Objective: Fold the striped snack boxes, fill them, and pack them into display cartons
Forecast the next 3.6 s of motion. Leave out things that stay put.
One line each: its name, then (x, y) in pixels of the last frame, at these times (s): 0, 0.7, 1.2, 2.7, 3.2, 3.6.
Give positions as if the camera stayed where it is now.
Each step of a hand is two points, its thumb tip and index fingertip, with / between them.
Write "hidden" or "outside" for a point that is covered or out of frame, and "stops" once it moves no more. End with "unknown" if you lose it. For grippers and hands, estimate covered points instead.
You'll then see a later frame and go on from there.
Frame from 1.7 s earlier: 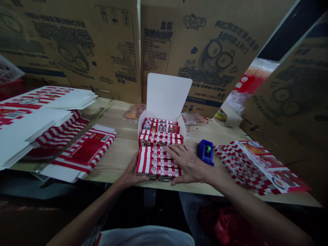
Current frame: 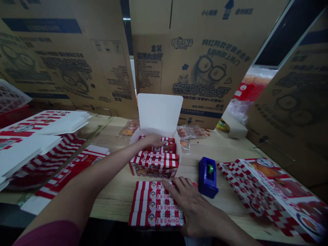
stack of filled striped snack boxes: (160, 204) (160, 201) (169, 132) (163, 134) (159, 134) (158, 141)
row of filled striped snack boxes: (156, 154) (155, 158) (158, 163) stops
left hand: (167, 142)/(160, 142) (160, 173)/(159, 154) (160, 168)/(161, 154) (161, 171)/(157, 156) stops
right hand: (182, 227)/(162, 182) (180, 226)/(163, 181) (178, 139)/(166, 108) (163, 133)/(153, 118) (162, 138)/(151, 122) (152, 145)/(152, 133)

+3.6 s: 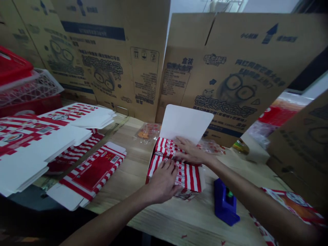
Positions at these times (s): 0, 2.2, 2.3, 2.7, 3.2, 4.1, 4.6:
striped display carton with lid: (177, 163) hidden hidden hidden (176, 165) (174, 170) (173, 171)

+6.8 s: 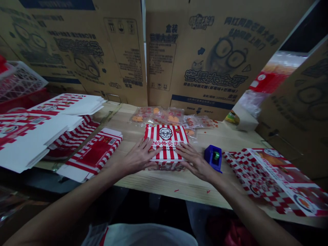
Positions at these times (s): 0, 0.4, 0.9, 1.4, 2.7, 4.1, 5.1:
striped display carton with lid: (166, 146) (166, 146) (164, 144) (162, 143) (162, 146) (161, 144) (160, 142)
left hand: (156, 164)/(162, 150) (165, 163)/(166, 151) (187, 160)/(181, 150) (180, 164)/(188, 161) (159, 162)/(164, 154) (153, 158)/(156, 153) (156, 155)/(156, 151)
right hand: (181, 162)/(175, 149) (182, 165)/(178, 149) (183, 165)/(190, 143) (183, 165)/(192, 143) (182, 164)/(178, 155) (178, 163)/(173, 159) (217, 159)/(216, 163)

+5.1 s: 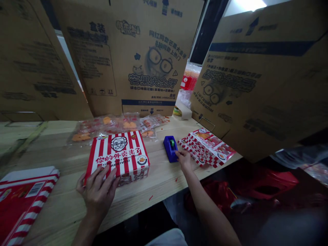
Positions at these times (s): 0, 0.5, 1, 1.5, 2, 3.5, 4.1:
left hand: (117, 175)/(115, 171) (117, 176)/(116, 170) (117, 176)/(117, 170) (118, 177)/(118, 170) (124, 178)/(117, 170) (123, 174)/(116, 170) (107, 183)/(82, 170)
right hand: (175, 150)/(175, 154) (173, 144)/(175, 147) (175, 155)/(176, 158) (131, 173)/(135, 173) (123, 173)/(122, 168) (128, 165)/(128, 166) (145, 147)/(147, 142)

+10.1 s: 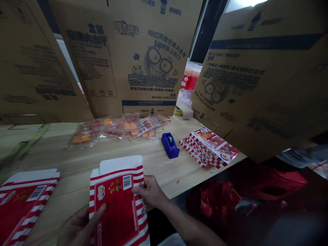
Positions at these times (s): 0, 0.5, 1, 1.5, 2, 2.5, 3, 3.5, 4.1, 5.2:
flat red striped snack box: (119, 208) (139, 224) (136, 233) (135, 241) (136, 243) (137, 243) (138, 232) (109, 232) outside (103, 203)
left hand: (108, 205)/(109, 199) (123, 201)/(115, 186) (118, 197)/(118, 197) (121, 206)/(121, 208) (120, 204)/(122, 207) (121, 211)/(123, 210) (124, 203)/(122, 197) (114, 187)/(113, 183) (129, 200)/(130, 197) (97, 218)/(92, 192)
right hand: (132, 191)/(130, 187) (148, 193)/(148, 176) (145, 186)/(143, 184) (145, 195)/(144, 195) (144, 193)/(146, 193) (150, 194)/(149, 188) (174, 146)/(174, 148) (177, 155)/(176, 158) (132, 206)/(140, 204) (139, 130)/(137, 129)

